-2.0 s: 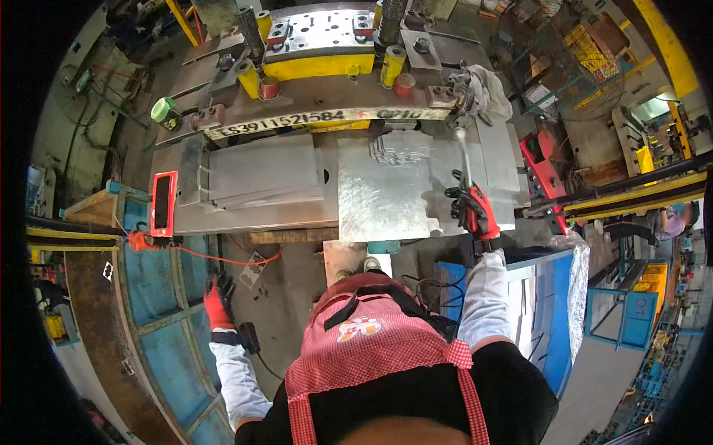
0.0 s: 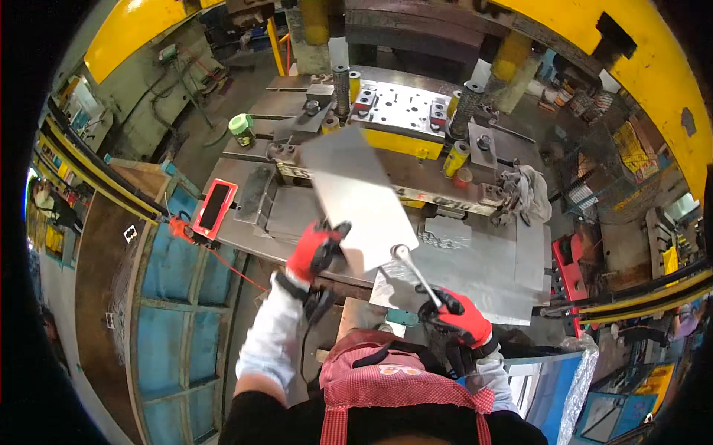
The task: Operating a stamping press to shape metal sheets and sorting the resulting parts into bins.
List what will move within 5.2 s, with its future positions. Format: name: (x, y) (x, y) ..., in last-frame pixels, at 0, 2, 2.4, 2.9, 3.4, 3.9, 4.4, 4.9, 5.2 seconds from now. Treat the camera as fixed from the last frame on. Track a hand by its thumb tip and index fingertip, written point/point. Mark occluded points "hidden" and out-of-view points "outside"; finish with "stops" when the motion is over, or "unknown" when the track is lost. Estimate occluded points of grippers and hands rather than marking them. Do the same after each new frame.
metal magnetic pickup wand: (419, 278) (503, 281) (504, 279) (503, 281) (504, 281) (427, 119) (467, 265) (502, 259) (502, 288)
rectangular steel sheet: (359, 198) (399, 137) (399, 136) (400, 138) (402, 141) (405, 141) (410, 124) (389, 132) (389, 132)
small stamped steel part: hidden hidden hidden hidden hidden (415, 105) (453, 231) (448, 229) (448, 229)
left hand: (341, 236)/(344, 231) (379, 157)/(396, 160) (378, 156)/(395, 158) (379, 161)/(396, 160) (384, 154)/(399, 158) (383, 156)/(394, 160) (387, 137)/(400, 138) (359, 159)/(372, 159) (318, 277)/(314, 256)
right hand: (436, 317)/(427, 292) (485, 291)/(483, 293) (485, 290)/(484, 291) (485, 290)/(486, 293) (484, 291)/(484, 291) (428, 138)/(426, 141) (465, 289)/(462, 279) (487, 283)/(489, 268) (487, 300)/(486, 291)

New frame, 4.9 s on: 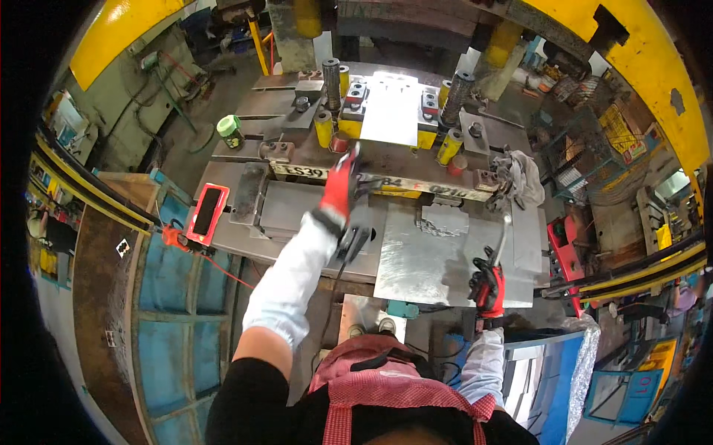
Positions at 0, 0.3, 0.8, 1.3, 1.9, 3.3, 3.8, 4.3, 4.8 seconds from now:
metal magnetic pickup wand: (501, 243) (502, 272) (501, 272) (502, 271) (502, 271) (441, 125) (473, 235) (388, 258) (419, 121)
rectangular steel sheet: (391, 109) (391, 109) (391, 109) (391, 109) (391, 109) (405, 111) (340, 167) (365, 266) (402, 124)
small stamped steel part: hidden hidden hidden hidden hidden (430, 106) (445, 219) stops
left hand: (352, 152)/(364, 151) (318, 276)/(312, 254) (313, 277)/(311, 258) (312, 278)/(310, 258) (309, 276)/(310, 253) (372, 143)/(382, 141) (302, 177)/(301, 169) (329, 198)/(342, 193) (368, 167)/(392, 170)
right hand: (489, 268)/(489, 253) (488, 285)/(486, 276) (492, 278)/(488, 283) (489, 280)/(488, 284) (488, 280)/(485, 279) (439, 152)/(431, 144) (468, 263)/(466, 248) (415, 294)/(405, 253) (426, 141)/(418, 138)

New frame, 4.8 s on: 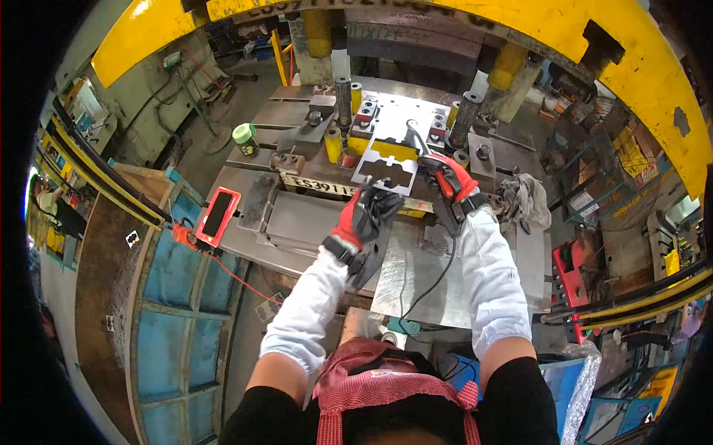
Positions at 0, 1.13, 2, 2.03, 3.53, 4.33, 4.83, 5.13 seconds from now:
metal magnetic pickup wand: (421, 142) (503, 288) (503, 288) (503, 290) (413, 186) (476, 255) (379, 227) (375, 235)
rectangular steel sheet: (393, 148) (381, 151) (387, 151) (389, 152) (344, 212) hidden hidden hidden
small stamped steel part: hidden hidden hidden hidden (389, 159) (445, 240) stops
left hand: (370, 186)/(393, 190) (376, 171)/(397, 172) (375, 171)/(399, 172) (376, 171)/(399, 172) (319, 271)/(324, 258) (173, 274)/(182, 267) (326, 264)/(347, 265) (322, 243)/(345, 245)
right hand: (427, 162)/(420, 159) (489, 295)/(488, 293) (489, 295)/(489, 291) (489, 295)/(489, 291) (426, 219)/(419, 211) (471, 279)/(465, 267) (392, 249)/(385, 241) (388, 258)/(384, 255)

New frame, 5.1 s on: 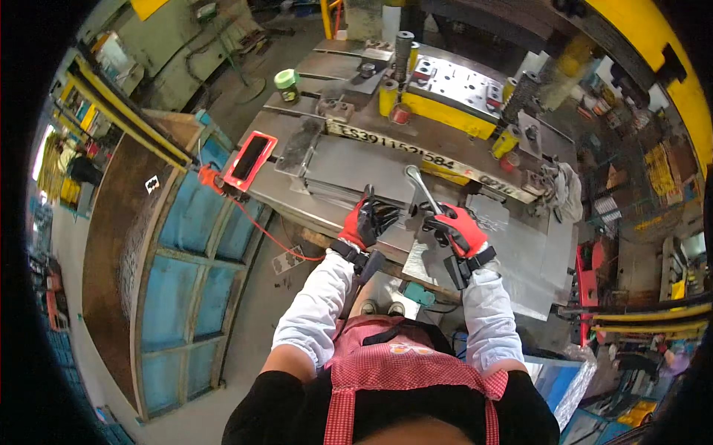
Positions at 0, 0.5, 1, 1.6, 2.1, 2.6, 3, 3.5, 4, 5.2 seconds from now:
metal magnetic pickup wand: (426, 194) (418, 211) (473, 203) (466, 171) (497, 191) (527, 268) (527, 268) (527, 267) (526, 266) (496, 101)
rectangular steel sheet: (362, 172) (370, 173) (484, 117) (467, 100) (456, 106) (456, 106) (457, 107) (460, 106) hidden (467, 115)
left hand: (367, 194)/(389, 200) (372, 215)/(369, 214) (435, 138)/(439, 140) (432, 121)/(438, 121) (434, 129)/(442, 134) (432, 128)/(443, 133) (432, 126)/(445, 130) (431, 125)/(444, 131) (425, 129)/(437, 130) (431, 129)/(438, 133)
right hand: (435, 219)/(430, 215) (431, 246)/(429, 235) (471, 246)/(466, 225) (473, 201)/(465, 195) (492, 220)/(487, 211) (516, 270)/(514, 268) (515, 270)/(516, 265) (515, 270)/(515, 266) (514, 270)/(516, 265) (493, 116)/(489, 121)

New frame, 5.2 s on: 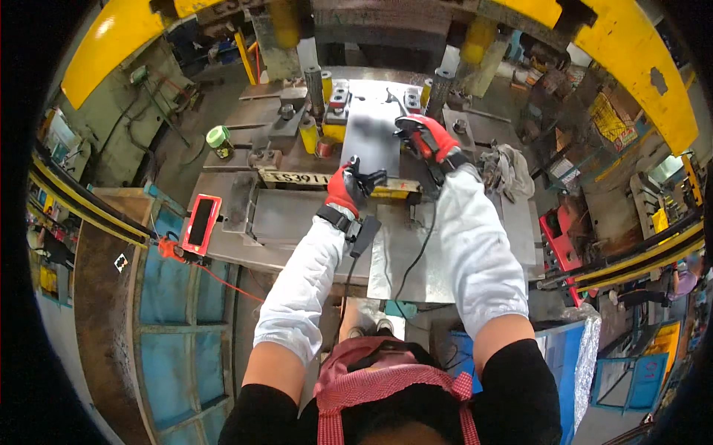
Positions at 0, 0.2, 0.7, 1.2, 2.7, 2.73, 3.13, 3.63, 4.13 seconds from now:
metal magnetic pickup wand: (401, 109) (446, 166) (452, 235) (490, 263) (488, 263) (488, 263) (486, 263) (488, 265) (446, 169)
rectangular steel sheet: (371, 136) (360, 135) (364, 114) (360, 124) stops
small stamped steel part: (379, 99) (410, 136) (424, 214) stops
left hand: (347, 157)/(356, 158) (337, 157)/(348, 155) (344, 130)/(354, 127) (281, 261)/(282, 249) (296, 288)/(289, 269) (296, 288)/(289, 269) (297, 288)/(290, 270) (293, 287)/(288, 268) (320, 264)/(313, 258)
right hand: (402, 126)/(399, 132) (450, 202)/(442, 193) (453, 256)/(448, 245) (480, 275)/(478, 267) (482, 270)/(477, 273) (481, 271)/(477, 272) (482, 270)/(477, 271) (484, 281)/(471, 281) (450, 211)/(447, 197)

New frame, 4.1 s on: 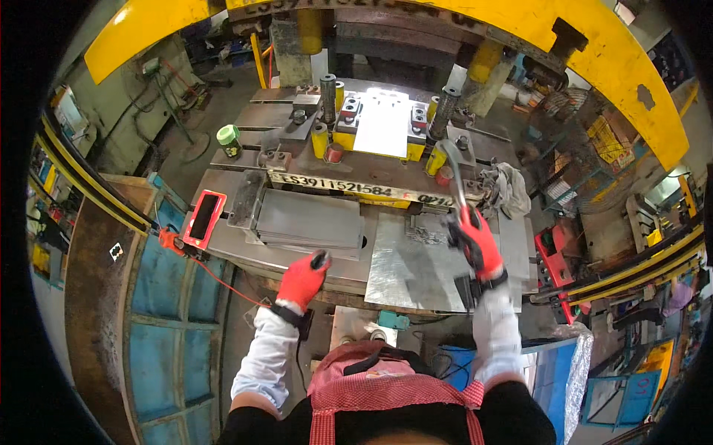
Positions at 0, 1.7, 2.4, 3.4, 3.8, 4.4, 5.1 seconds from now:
metal magnetic pickup wand: (458, 181) (406, 230) (407, 141) (494, 270) stops
rectangular steel sheet: (383, 123) (383, 228) (390, 137) (384, 136) (385, 139) (386, 138) (381, 149)
left hand: (329, 260)/(321, 255) (316, 169)/(334, 173) (358, 179)/(377, 177) (367, 167)/(385, 172) (366, 165)/(384, 171) (368, 166)/(384, 171) (374, 174)/(383, 169)
right hand: (459, 221)/(457, 208) (430, 275)/(419, 248) (419, 161)/(408, 159) (476, 280)/(473, 282) (478, 278)/(472, 282) (478, 279)/(475, 280) (474, 277)/(472, 275)

